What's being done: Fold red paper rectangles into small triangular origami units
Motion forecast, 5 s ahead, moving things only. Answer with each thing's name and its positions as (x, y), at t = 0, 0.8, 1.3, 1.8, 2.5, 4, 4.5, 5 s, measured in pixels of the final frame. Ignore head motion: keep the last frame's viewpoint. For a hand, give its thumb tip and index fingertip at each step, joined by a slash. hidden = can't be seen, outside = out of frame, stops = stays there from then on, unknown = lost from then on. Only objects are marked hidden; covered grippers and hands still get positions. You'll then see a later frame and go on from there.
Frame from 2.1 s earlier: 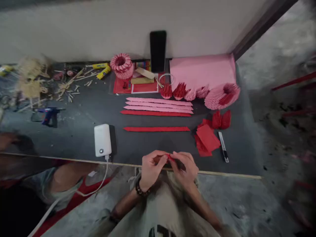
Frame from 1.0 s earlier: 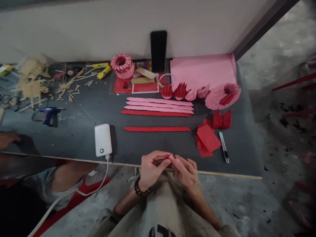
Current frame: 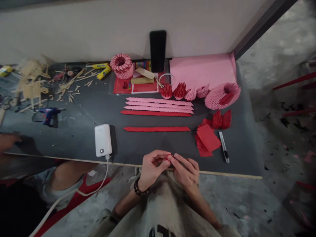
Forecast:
small folded red paper triangle: (169, 157) (172, 155) (183, 153) (186, 153) (183, 148) (183, 147) hidden hidden
long strip of nested red origami units: (157, 129) (157, 129) (157, 129) (153, 132) (149, 140) (149, 140) (152, 135) (153, 132)
left hand: (170, 159)/(170, 155) (167, 156)/(172, 156) (179, 145)/(184, 138) (176, 139)/(181, 139) (175, 146)/(182, 146) (177, 147)/(181, 147) (169, 151)/(177, 142) (170, 149)/(176, 139)
right hand: (174, 162)/(173, 162) (174, 158)/(172, 154) (185, 155)/(182, 152) (187, 156)/(183, 155) (187, 149)/(185, 148) (187, 148)/(188, 136) (206, 147)/(209, 139) (211, 149)/(210, 142)

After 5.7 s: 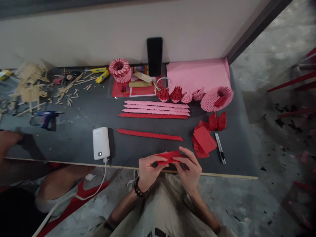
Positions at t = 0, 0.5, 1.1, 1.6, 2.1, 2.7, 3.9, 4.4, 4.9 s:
left hand: (168, 161)/(167, 160) (167, 159)/(164, 159) (166, 155)/(163, 150) (167, 154)/(167, 155) (170, 157)/(168, 161) (169, 157)/(167, 158) (167, 154)/(164, 154) (166, 153)/(161, 157) (164, 153)/(161, 159)
right hand: (175, 159)/(174, 159) (173, 159)/(174, 158) (176, 154)/(180, 149) (177, 152)/(179, 150) (170, 157)/(179, 146) (174, 157)/(174, 161) (170, 159)/(169, 162) (169, 159)/(167, 161) (169, 158)/(168, 164)

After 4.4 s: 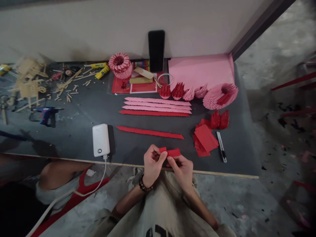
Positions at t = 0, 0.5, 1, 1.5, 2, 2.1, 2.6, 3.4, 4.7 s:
left hand: (167, 151)/(161, 155) (165, 151)/(161, 157) (166, 151)/(160, 153) (166, 150)/(160, 143) (164, 150)/(163, 154) (165, 152)/(164, 156) (169, 156)/(167, 159) (169, 156)/(166, 160) (166, 151)/(170, 153)
right hand: (169, 157)/(168, 159) (170, 156)/(169, 163) (168, 156)/(167, 159) (168, 154)/(167, 160) (173, 157)/(175, 146) (175, 158)/(172, 152) (172, 155)/(172, 155) (173, 152)/(175, 144) (169, 153)/(179, 139)

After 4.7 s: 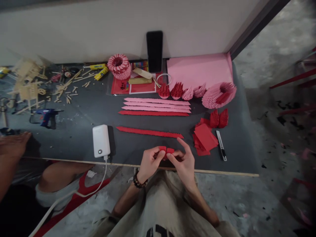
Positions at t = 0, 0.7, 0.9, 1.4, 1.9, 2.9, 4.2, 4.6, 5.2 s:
left hand: (166, 151)/(170, 153) (165, 150)/(165, 156) (166, 152)/(167, 153) (166, 153)/(168, 152) (168, 152)/(169, 152) (165, 152)/(164, 149) (161, 149)/(160, 144) (166, 153)/(164, 146) (163, 151)/(169, 152)
right hand: (169, 153)/(179, 139) (169, 154)/(178, 139) (170, 153)/(178, 140) (170, 152)/(178, 140) (170, 152)/(180, 140) (169, 153)/(181, 139) (171, 155)/(183, 142) (166, 165)/(166, 164) (172, 153)/(172, 152)

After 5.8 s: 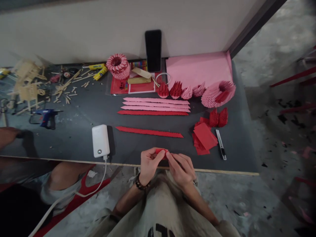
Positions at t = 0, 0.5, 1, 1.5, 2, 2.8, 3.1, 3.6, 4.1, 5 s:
left hand: (165, 150)/(167, 152) (165, 152)/(167, 152) (164, 151)/(165, 153) (169, 155)/(170, 154) (165, 153)/(167, 159) (166, 160)/(164, 157) (169, 160)/(167, 159) (165, 152)/(169, 153) (166, 153)/(168, 155) (166, 155)/(168, 155)

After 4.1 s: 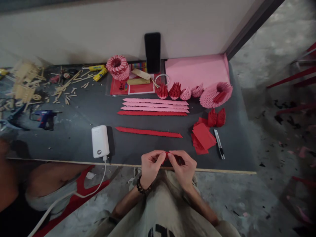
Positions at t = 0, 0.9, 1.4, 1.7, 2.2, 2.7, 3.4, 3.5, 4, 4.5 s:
left hand: (166, 153)/(168, 155) (165, 155)/(168, 155) (167, 157)/(166, 151) (165, 155)/(167, 154) (168, 157)/(168, 155) (165, 154)/(168, 156) (165, 155)/(164, 148) (166, 155)/(167, 151) (166, 154)/(167, 152) (165, 153)/(165, 153)
right hand: (171, 156)/(170, 153) (170, 162)/(167, 159) (171, 155)/(171, 156) (171, 155)/(170, 154) (171, 153)/(169, 153) (172, 161)/(166, 158) (173, 156)/(171, 154) (172, 156)/(170, 152) (171, 155)/(171, 150) (170, 159)/(166, 155)

